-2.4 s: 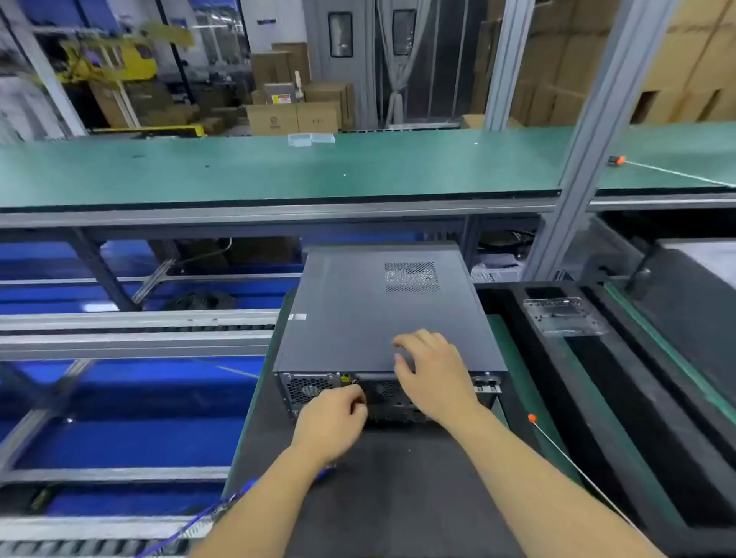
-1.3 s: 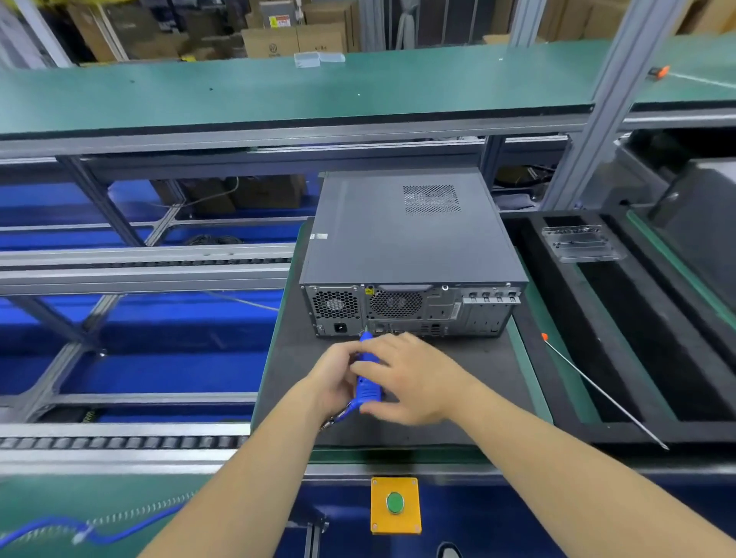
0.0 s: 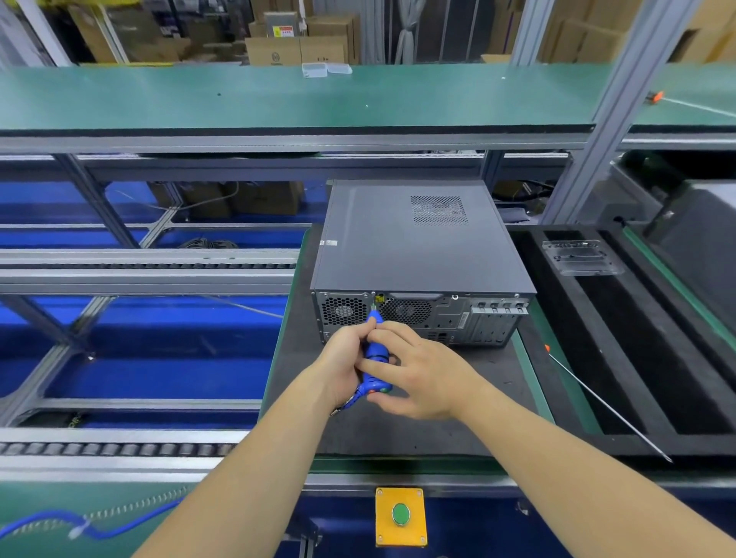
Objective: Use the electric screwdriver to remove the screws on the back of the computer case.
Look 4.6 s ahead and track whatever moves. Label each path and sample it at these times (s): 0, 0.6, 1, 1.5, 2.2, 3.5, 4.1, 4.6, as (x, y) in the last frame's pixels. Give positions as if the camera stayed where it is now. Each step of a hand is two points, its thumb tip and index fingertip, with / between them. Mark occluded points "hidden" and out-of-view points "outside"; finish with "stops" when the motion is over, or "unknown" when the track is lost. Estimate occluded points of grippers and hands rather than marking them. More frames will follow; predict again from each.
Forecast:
blue electric screwdriver: (375, 357) (375, 355) (373, 350) (372, 355) (374, 353) (548, 357) (554, 355) (558, 353)
left hand: (379, 322)/(397, 339) (381, 322)/(397, 339) (376, 316)/(393, 330) (375, 319)/(391, 330) (378, 294)/(384, 304) (532, 325)/(540, 341) stops
right hand: (369, 390)/(362, 363) (368, 392)/(363, 366) (364, 381)/(360, 358) (363, 390)/(354, 367) (364, 399)/(366, 369) (525, 402)/(531, 374) (530, 398)/(531, 369) (531, 399)/(532, 371)

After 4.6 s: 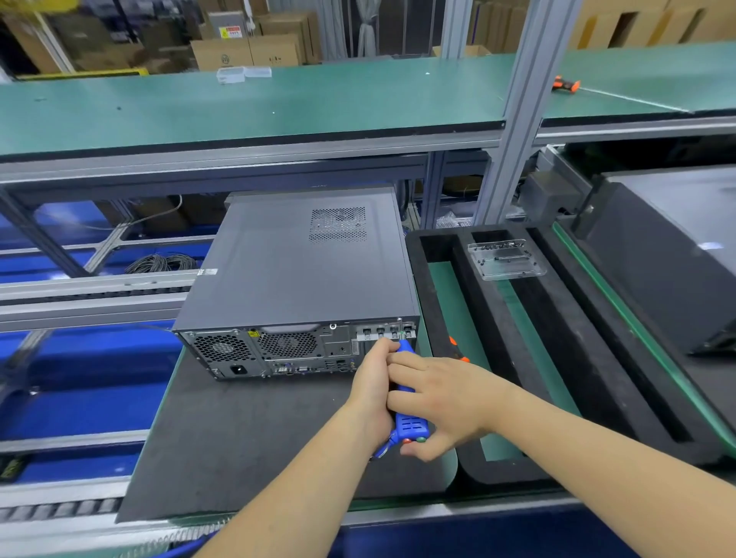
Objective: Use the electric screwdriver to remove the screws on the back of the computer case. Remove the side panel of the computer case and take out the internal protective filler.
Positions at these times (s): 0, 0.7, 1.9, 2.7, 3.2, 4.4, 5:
blue electric screwdriver: (408, 394) (412, 391) (301, 406) (278, 421) stops
small case screws: hidden hidden (271, 396) (392, 393) (510, 292) hidden hidden
left hand: (410, 351)/(416, 369) (395, 323)/(416, 335) (277, 390)/(286, 377) (351, 358)/(359, 386) (424, 263)/(419, 271) (397, 268)/(397, 260) (301, 338)/(284, 271)
right hand: (399, 440)/(407, 405) (405, 436)/(409, 402) (281, 440)/(301, 393) (395, 374)/(377, 377) (511, 283)/(497, 286) (439, 259)/(436, 250) (317, 346)/(322, 279)

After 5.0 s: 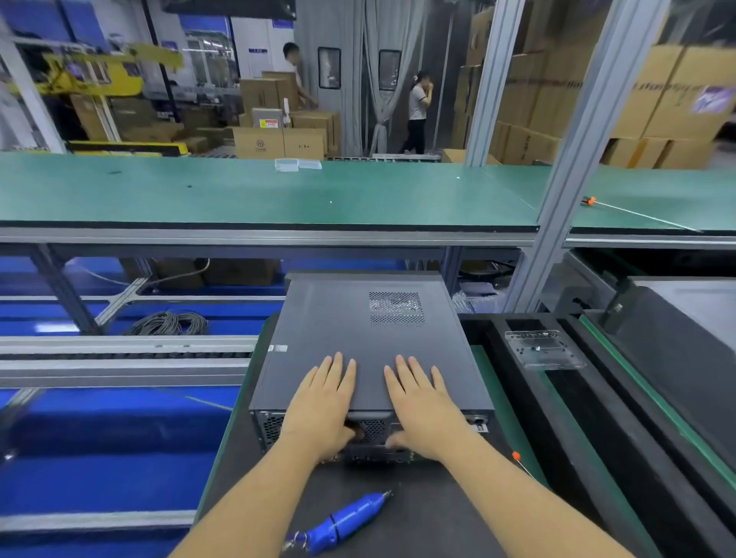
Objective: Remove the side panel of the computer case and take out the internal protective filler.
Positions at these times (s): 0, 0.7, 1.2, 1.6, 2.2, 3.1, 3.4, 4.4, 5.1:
gray side panel: (369, 342) (367, 334) (411, 253) (596, 266) (658, 285) (654, 306) (652, 314) (669, 349) (658, 348)
left hand: (365, 426)/(352, 354) (339, 402)/(346, 365) (397, 269)/(379, 189) (556, 305)/(557, 263) (585, 355)/(585, 334) (599, 371)/(597, 346) (596, 368)/(595, 343) (590, 362)/(594, 346) (453, 382)/(442, 356)
right hand: (382, 437)/(387, 365) (388, 396)/(388, 353) (478, 305)/(471, 293) (665, 282)/(672, 280) (701, 283)/(700, 275) (691, 269)/(678, 259) (689, 269)/(676, 259) (705, 339)/(711, 300) (514, 448)/(492, 436)

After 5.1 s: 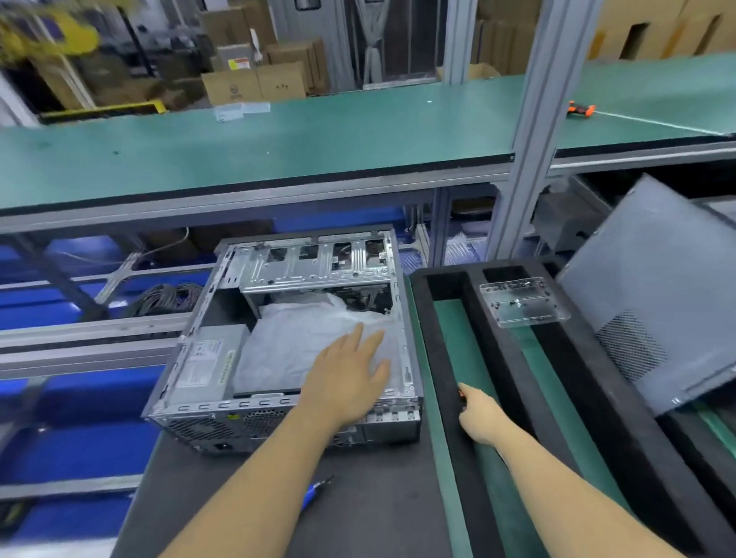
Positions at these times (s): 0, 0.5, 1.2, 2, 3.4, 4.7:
white protective filler sheets: (305, 345) (303, 335) (310, 331) (248, 320) outside outside
left hand: (385, 359)/(379, 328) (332, 388)/(327, 344) (294, 316)/(314, 298) (236, 365)/(238, 341) outside outside
right hand: (472, 417)/(453, 402) (335, 339)/(329, 349) (338, 357)/(337, 283) (350, 383)/(345, 324) outside outside

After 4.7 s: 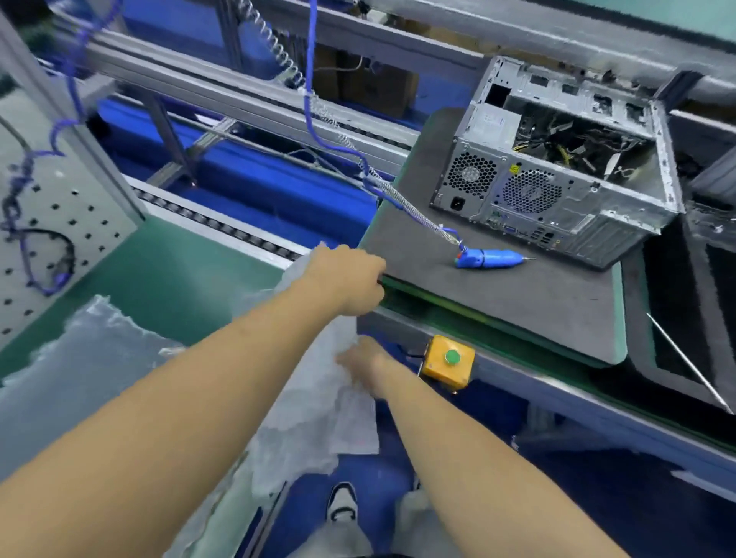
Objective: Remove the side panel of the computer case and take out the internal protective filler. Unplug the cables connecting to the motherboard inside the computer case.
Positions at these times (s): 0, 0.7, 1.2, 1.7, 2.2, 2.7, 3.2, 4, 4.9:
white protective filler sheets: (313, 397) (146, 342) (146, 342) hidden hidden hidden hidden hidden hidden
black cable with white tag: hidden hidden hidden (633, 162) (633, 162) (633, 162) (633, 162) (633, 162) (601, 198)
left hand: (370, 280)/(368, 279) (335, 296)/(333, 289) (350, 328)/(356, 342) (601, 217)/(606, 225) (556, 144)/(557, 140) (555, 161)/(538, 175) (524, 150)/(517, 129) (534, 150)/(528, 146) (573, 213)/(572, 195)

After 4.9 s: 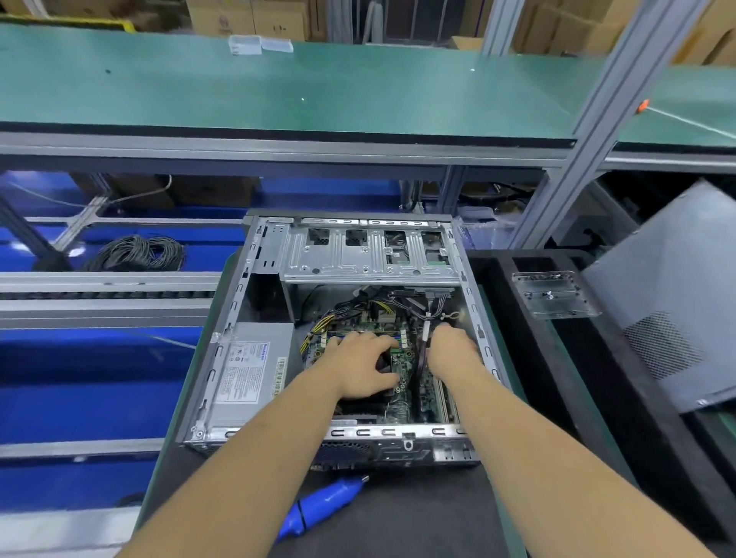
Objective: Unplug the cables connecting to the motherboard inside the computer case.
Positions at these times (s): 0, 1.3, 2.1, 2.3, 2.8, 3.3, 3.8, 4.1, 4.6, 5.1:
left hand: (400, 376)/(396, 340) (397, 370)/(386, 344) stops
right hand: (441, 356)/(441, 343) (423, 343)/(413, 333) (446, 341)/(434, 339) (438, 334)/(439, 332) (443, 330)/(432, 330) (446, 332)/(440, 334) (440, 327)/(436, 330) (428, 353)/(425, 347) (432, 321)/(429, 319) (451, 331)/(440, 339)

